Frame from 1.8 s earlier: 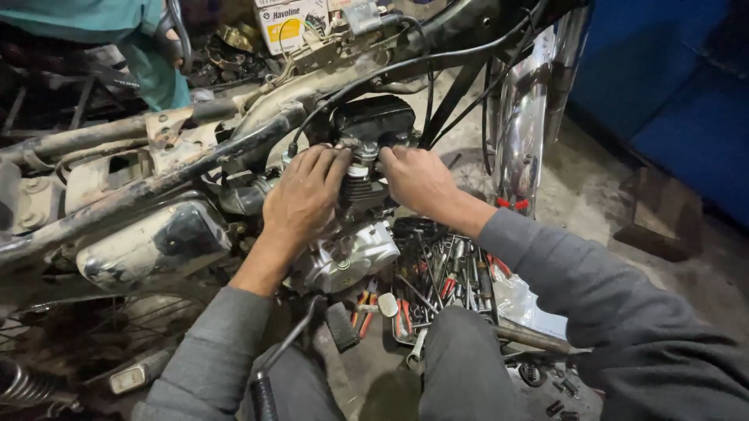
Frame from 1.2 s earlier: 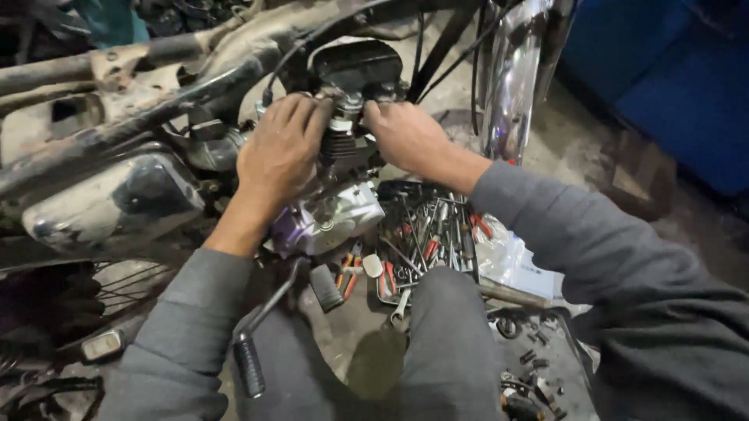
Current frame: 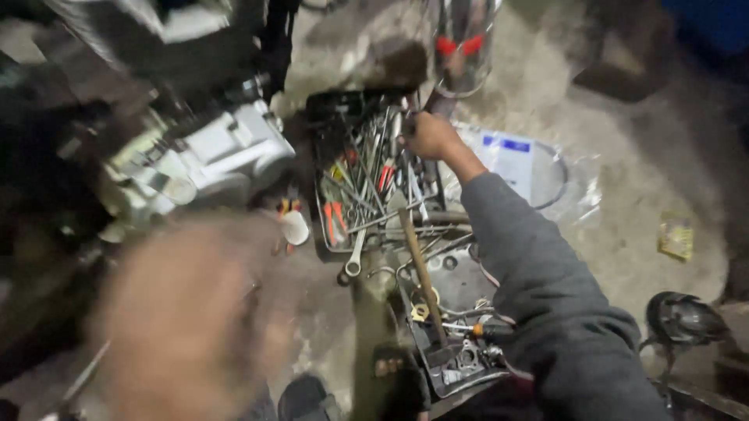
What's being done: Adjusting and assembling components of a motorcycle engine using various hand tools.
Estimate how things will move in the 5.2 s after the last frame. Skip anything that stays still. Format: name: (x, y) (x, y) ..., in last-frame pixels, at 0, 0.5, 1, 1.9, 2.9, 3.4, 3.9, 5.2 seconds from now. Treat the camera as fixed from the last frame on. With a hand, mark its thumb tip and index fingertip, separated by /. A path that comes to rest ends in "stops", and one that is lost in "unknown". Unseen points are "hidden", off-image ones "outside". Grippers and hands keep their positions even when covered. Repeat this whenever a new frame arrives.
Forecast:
hammer with long wooden handle: (424, 281) (425, 262) (443, 259) stops
wooden-handled mallet: (445, 219) (445, 219) (445, 219) (438, 161) (442, 183) stops
thin steel T-handle wrench: hidden hidden hidden (401, 191) (419, 149) (423, 163) (427, 178) (427, 178)
left hand: (278, 296)/(277, 233) (358, 292)/(355, 266) (355, 285)/(353, 262) (333, 288)/(328, 258) (342, 304)/(335, 275) (355, 304)/(352, 278) (374, 292)/(374, 266) (334, 269)/(325, 262)
right hand: (402, 140)/(413, 141) (408, 255)/(410, 258) (407, 196)/(407, 190) (396, 164)/(390, 156) (409, 151)/(422, 151) unknown

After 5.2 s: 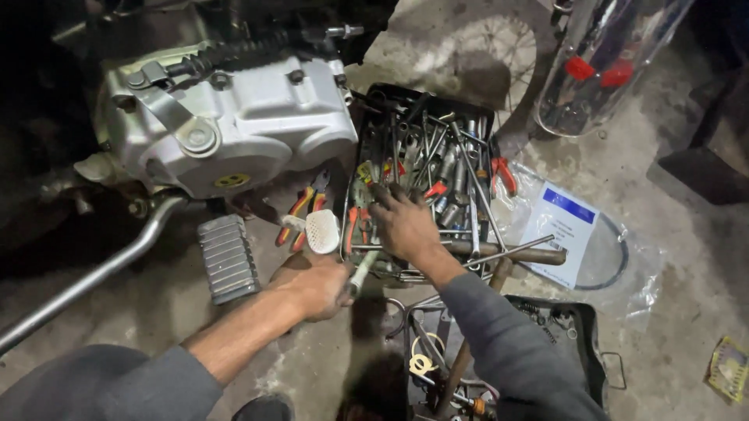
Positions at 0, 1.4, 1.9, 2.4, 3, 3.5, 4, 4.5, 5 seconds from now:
flat silver combination wrench: (474, 222) (474, 222) (474, 222) (474, 222) (427, 198) (432, 207) (436, 221) stops
left hand: (353, 302)/(346, 287) (347, 332)/(344, 305) (337, 342)/(343, 308) (341, 342)/(348, 311) (342, 343)/(348, 309) (349, 346)/(355, 315) (340, 345)/(344, 313) (327, 351)/(324, 324) (358, 322)/(362, 288)
right hand: (378, 226)/(369, 208) (372, 250)/(398, 214) (495, 213)/(490, 184) (431, 227)/(419, 216) (433, 244)/(427, 213) (450, 262)/(432, 214) (492, 186)/(492, 176) (481, 159)/(479, 152) (483, 175)/(489, 177)

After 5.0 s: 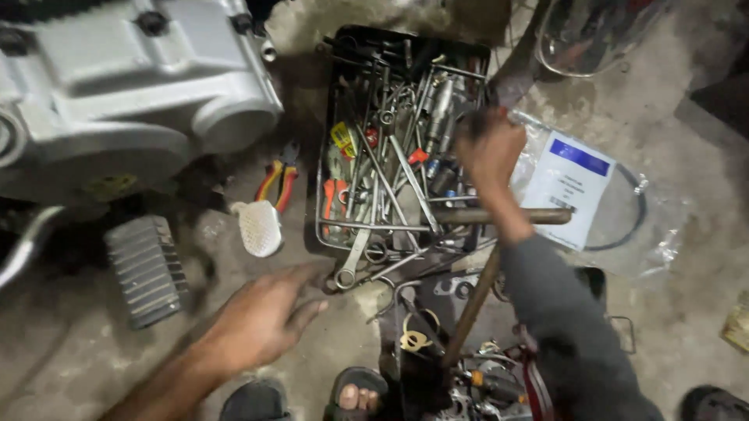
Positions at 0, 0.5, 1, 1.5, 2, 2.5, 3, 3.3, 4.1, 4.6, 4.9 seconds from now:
chrome deep socket with blue band: (444, 180) (339, 239) (302, 255) (304, 254) (298, 253) (310, 244) (308, 245) (307, 239) (319, 246) (315, 253) (303, 253)
orange and black screwdriver: (482, 151) (483, 156) (482, 150) (487, 171) (477, 152) (466, 162) stops
flat silver combination wrench: (414, 185) (414, 185) (414, 185) (414, 185) (414, 185) (414, 185) (405, 156) (431, 171) (443, 165) hidden hidden
left hand: (324, 304)/(329, 265) (353, 226)/(355, 226) (316, 246)/(312, 233) (310, 241)/(317, 237) (306, 241)/(307, 230) (315, 250)/(319, 232) (312, 255)/(319, 234) (311, 256)/(318, 231) (323, 260)/(332, 235) (314, 262)/(321, 240) (306, 263)/(304, 249)
right hand: (468, 123)/(475, 124) (452, 229)/(451, 220) (472, 137)/(486, 165) (505, 195)/(509, 180) (482, 171)/(490, 158) (443, 181)/(445, 172) (389, 188)/(402, 171) (412, 175)/(422, 166) (367, 214)/(363, 190) (340, 197)/(354, 179) (381, 195)/(384, 179)

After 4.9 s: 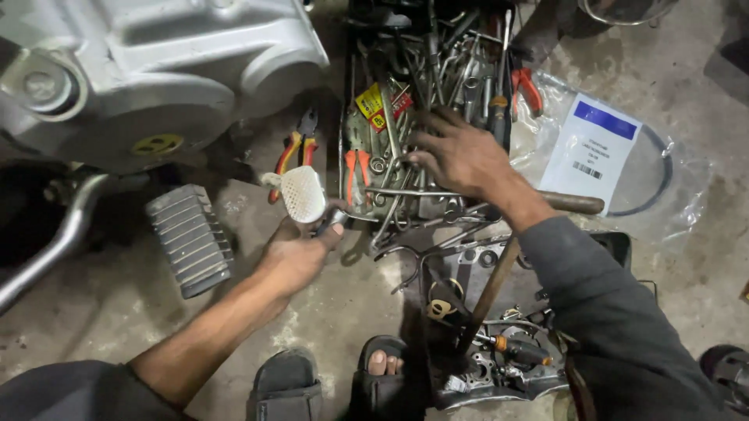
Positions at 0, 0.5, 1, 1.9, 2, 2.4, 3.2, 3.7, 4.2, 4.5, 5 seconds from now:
chrome deep socket with blue band: (331, 221) (333, 222) (326, 232) (312, 229) (309, 224) (343, 267) (415, 190) hidden hidden hidden hidden
steel socket wrench handle: hidden hidden hidden (411, 94) (422, 62) (422, 245) hidden hidden hidden hidden hidden
long ring spanner: (392, 208) (373, 212) stops
left hand: (339, 229)/(335, 216) (352, 228)/(347, 210) (342, 235)/(327, 223) (337, 230)/(321, 215) (347, 226)/(330, 214) (374, 224)/(383, 247) (460, 241)/(458, 91) unknown
right hand: (409, 159)/(411, 143) (449, 148)/(441, 133) (387, 140)/(391, 141) (408, 104)/(392, 93) (446, 44)/(444, 36) (442, 268)/(450, 259) unknown

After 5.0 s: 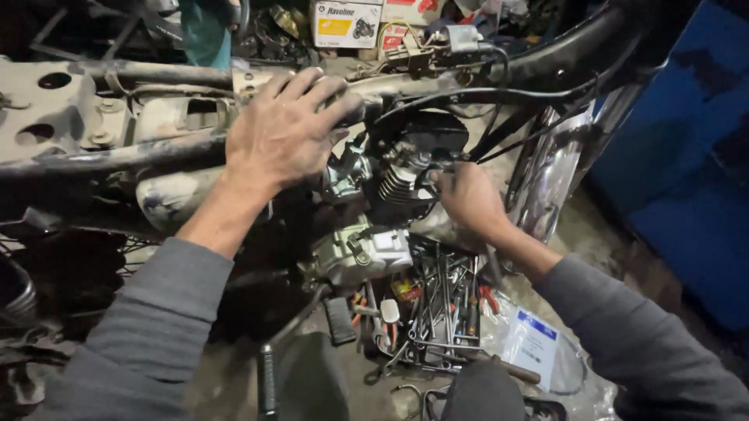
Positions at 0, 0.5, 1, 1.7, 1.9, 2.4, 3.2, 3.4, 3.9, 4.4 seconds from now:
steel socket wrench handle: (477, 216) (469, 202) (496, 196) (518, 202) (520, 180) (508, 164) (498, 184) (479, 222) (507, 160) (495, 147)
left hand: (334, 136)/(357, 97) (405, 192)/(428, 159) (408, 198)/(434, 170) (403, 194)/(430, 167) (399, 194)/(428, 169) (404, 194)/(428, 164) (399, 194)/(427, 162) (403, 195)/(429, 162) stops
right hand: (437, 176)/(439, 199) (439, 188)/(441, 189) (443, 189)/(446, 186) (455, 190)/(450, 184) (463, 181)/(445, 173) (449, 185)/(445, 177) (446, 193)/(439, 182) (437, 190)/(449, 185) (457, 189)/(451, 178) (451, 183)/(453, 178)

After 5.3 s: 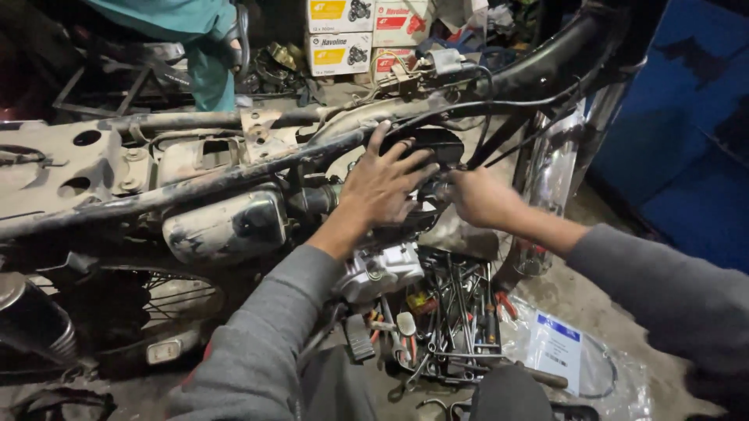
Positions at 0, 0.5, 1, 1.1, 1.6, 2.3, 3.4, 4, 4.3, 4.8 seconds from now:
steel socket wrench handle: (486, 193) (504, 152) (518, 158) (503, 150) (499, 158) (495, 151) (500, 153) (506, 175) (480, 202) (512, 195)
right hand: (449, 203)/(452, 197) (452, 187)/(452, 181) (460, 193)/(454, 189) (461, 188)/(451, 184) (453, 195)/(446, 191) (450, 192)/(451, 190) (456, 192)/(450, 188) (454, 198)/(447, 192) (448, 205)/(455, 204) (457, 203)/(460, 203)

